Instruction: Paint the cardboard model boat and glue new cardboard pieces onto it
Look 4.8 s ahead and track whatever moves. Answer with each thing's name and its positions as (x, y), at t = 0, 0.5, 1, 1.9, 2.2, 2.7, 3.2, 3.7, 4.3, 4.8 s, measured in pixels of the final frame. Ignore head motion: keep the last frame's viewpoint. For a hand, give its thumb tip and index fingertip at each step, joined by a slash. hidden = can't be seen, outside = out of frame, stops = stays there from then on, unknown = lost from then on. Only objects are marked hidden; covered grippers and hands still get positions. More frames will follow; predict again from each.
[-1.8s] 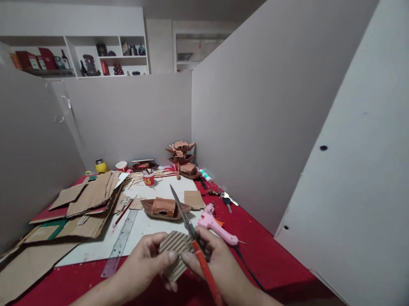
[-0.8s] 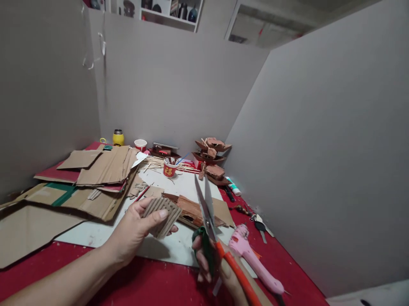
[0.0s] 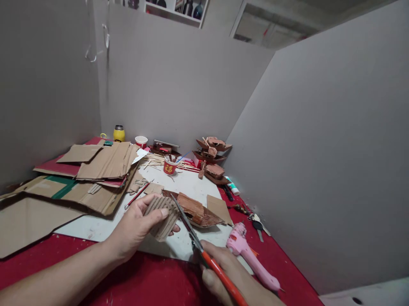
small corrugated cardboard piece: (162, 217) (168, 230) (172, 240) (167, 240) (166, 235) (162, 234) (162, 234) (166, 220) (166, 228) (164, 218)
scissors with orange and green handles: (197, 245) (204, 257) (205, 260) (207, 260) (208, 259) (208, 258) (206, 256) (206, 247) (206, 252) (204, 252)
left hand: (172, 210)/(170, 209) (178, 221)/(172, 226) (183, 233)/(178, 238) (181, 234)/(175, 239) (176, 224)/(172, 229) (175, 225)/(168, 228) (178, 227)/(171, 229) (176, 216)/(171, 220) (178, 229)/(170, 234) (172, 212)/(167, 217)
right hand: (197, 272)/(199, 275) (205, 294)/(211, 290) (205, 297)/(222, 283) (206, 295)/(232, 285) (207, 294)/(236, 286) (206, 287)/(229, 281) (202, 282)/(223, 277) (198, 270)/(218, 271) (201, 274)/(220, 273) (199, 273)/(220, 277)

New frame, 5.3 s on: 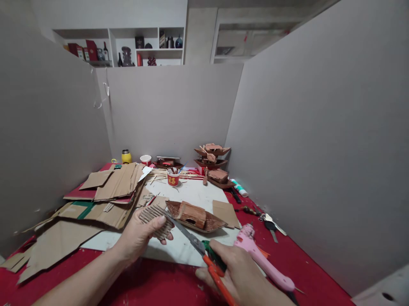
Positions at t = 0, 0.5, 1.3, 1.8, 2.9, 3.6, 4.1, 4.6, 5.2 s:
small corrugated cardboard piece: (156, 221) (158, 224) (160, 226) (157, 219) (156, 225) (160, 229) (160, 225) (163, 232) (164, 241)
scissors with orange and green handles: (201, 249) (203, 254) (202, 254) (201, 249) (202, 252) (202, 253) (202, 253) (201, 255) (205, 259)
left hand: (168, 218)/(167, 220) (171, 225)/(172, 229) (173, 227)/(173, 232) (165, 214)/(165, 219) (165, 219)/(163, 232) (170, 223)/(170, 239) (167, 220)/(170, 234) (172, 231)/(174, 246) (173, 241)/(174, 259)
right hand: (202, 271)/(216, 270) (198, 275)/(221, 275) (197, 276)/(218, 277) (197, 271)/(215, 272) (200, 276)/(221, 273) (198, 281)/(221, 276) (198, 277)/(222, 274) (198, 281)/(219, 273) (200, 289)/(223, 279)

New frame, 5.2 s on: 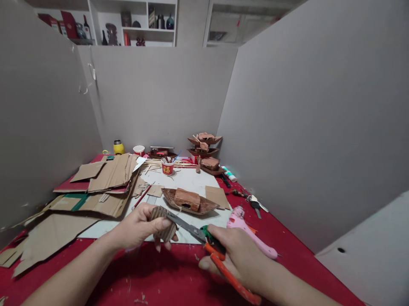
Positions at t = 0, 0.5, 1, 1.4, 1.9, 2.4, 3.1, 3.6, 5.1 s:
small corrugated cardboard piece: (163, 224) (168, 236) (171, 242) (169, 248) (168, 246) (171, 232) (168, 236) (175, 239) (162, 219)
scissors with orange and green handles: (201, 237) (208, 248) (207, 250) (211, 255) (211, 254) (218, 252) (219, 263) (222, 248) (220, 239)
left hand: (172, 223)/(173, 239) (177, 232)/(173, 249) (181, 237)/(172, 259) (182, 245)/(172, 263) (185, 249)/(169, 257) (177, 234)/(174, 232) (175, 241)/(172, 240) (178, 235)/(171, 237) (171, 213)/(174, 216)
right hand: (197, 262)/(217, 252) (203, 276)/(228, 267) (206, 279)/(228, 266) (209, 287)/(234, 271) (212, 289)/(233, 270) (216, 280)/(242, 270) (216, 295)/(244, 285) (217, 274)/(237, 275) (217, 261)/(228, 260)

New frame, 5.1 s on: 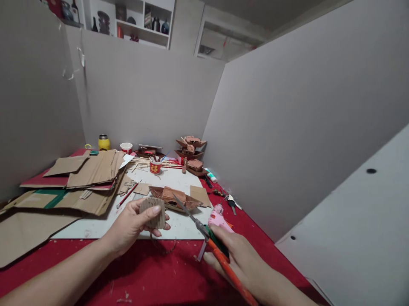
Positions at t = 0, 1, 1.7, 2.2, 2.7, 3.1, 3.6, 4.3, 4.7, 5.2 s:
small corrugated cardboard piece: (152, 213) (154, 217) (155, 220) (157, 225) (158, 228) (160, 235) (163, 232) (161, 239) (157, 245) (159, 240)
scissors with orange and green handles: (204, 232) (193, 236) (196, 237) (196, 239) (197, 242) (197, 245) (200, 243) (202, 250) (203, 259) (213, 187)
left hand: (162, 208)/(163, 211) (164, 212)/(164, 218) (165, 213)/(164, 222) (169, 221)/(167, 234) (171, 221)/(167, 236) (173, 231)/(170, 252) (175, 228)/(167, 242) (175, 239)/(163, 252) (175, 253)/(159, 256) (174, 232)/(162, 237)
right hand: (202, 252)/(211, 251) (192, 253)/(204, 259) (195, 257)/(212, 256) (199, 259)/(212, 256) (197, 261)/(213, 260) (196, 267)/(212, 264) (199, 265)/(215, 259) (204, 273)/(224, 263) (204, 285)/(226, 267) (217, 188)/(222, 190)

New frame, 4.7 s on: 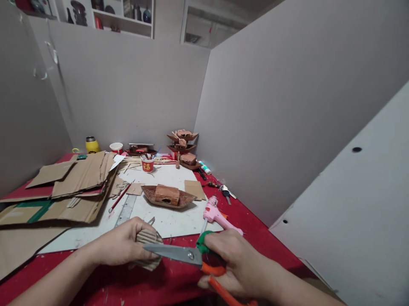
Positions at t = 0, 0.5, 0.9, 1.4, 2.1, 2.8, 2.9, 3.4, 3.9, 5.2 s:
small corrugated cardboard piece: (148, 250) (150, 244) (151, 237) (152, 216) (188, 208) (189, 198) (191, 193) (193, 176) (192, 181) (170, 206)
scissors with orange and green handles: (197, 257) (205, 181) (203, 180) (200, 180) (203, 182) stops
left hand: (165, 257)/(151, 261) (164, 234)/(154, 239) (162, 226)/(165, 225) (158, 215)/(156, 217) (187, 219)/(188, 226) (186, 205)/(184, 211) (183, 201)/(182, 201) (155, 184)/(155, 180) (154, 192)/(149, 203) (163, 203)/(163, 207)
right hand: (199, 284)/(220, 262) (209, 181)/(214, 183) unknown

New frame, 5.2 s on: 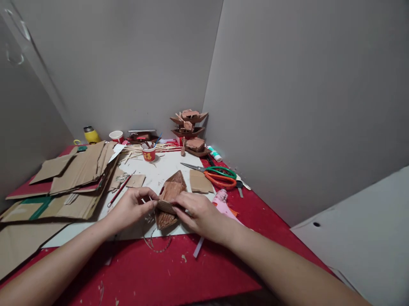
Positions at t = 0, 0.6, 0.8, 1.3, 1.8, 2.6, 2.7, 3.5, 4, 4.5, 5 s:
left hand: (158, 203)/(159, 206) (160, 203)/(159, 206) (159, 203)/(159, 207) (158, 205)/(161, 199) (157, 206)/(160, 201) (158, 204)/(158, 197) (158, 203)/(159, 196) (161, 206)/(166, 202) (158, 200)/(162, 193) (157, 208)/(165, 197) (159, 207)/(166, 198)
right hand: (175, 208)/(172, 212) (176, 207)/(176, 210) (176, 205)/(177, 209) (176, 205)/(178, 212) (177, 205)/(178, 211) (178, 202)/(180, 206) (178, 200)/(180, 204) (174, 208)/(174, 202) (180, 204)/(180, 207) (181, 209)/(186, 216) (181, 210)/(188, 216)

